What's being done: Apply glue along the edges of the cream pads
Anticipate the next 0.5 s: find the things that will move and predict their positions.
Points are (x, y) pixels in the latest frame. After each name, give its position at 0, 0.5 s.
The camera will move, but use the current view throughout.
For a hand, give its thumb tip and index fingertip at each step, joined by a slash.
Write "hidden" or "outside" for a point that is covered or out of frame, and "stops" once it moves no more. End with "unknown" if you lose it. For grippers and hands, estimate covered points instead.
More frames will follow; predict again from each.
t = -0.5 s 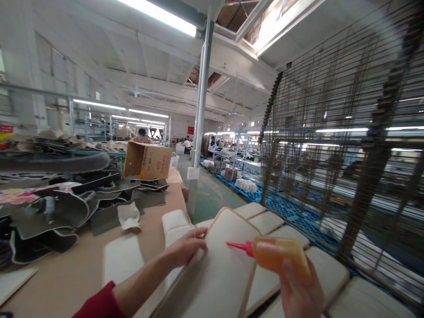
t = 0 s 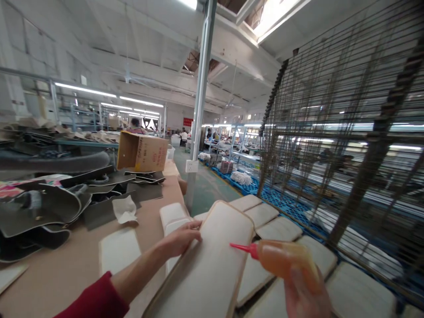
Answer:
cream pad: (207, 265) (217, 260)
right hand: (288, 272)/(293, 259) (291, 275)/(304, 269)

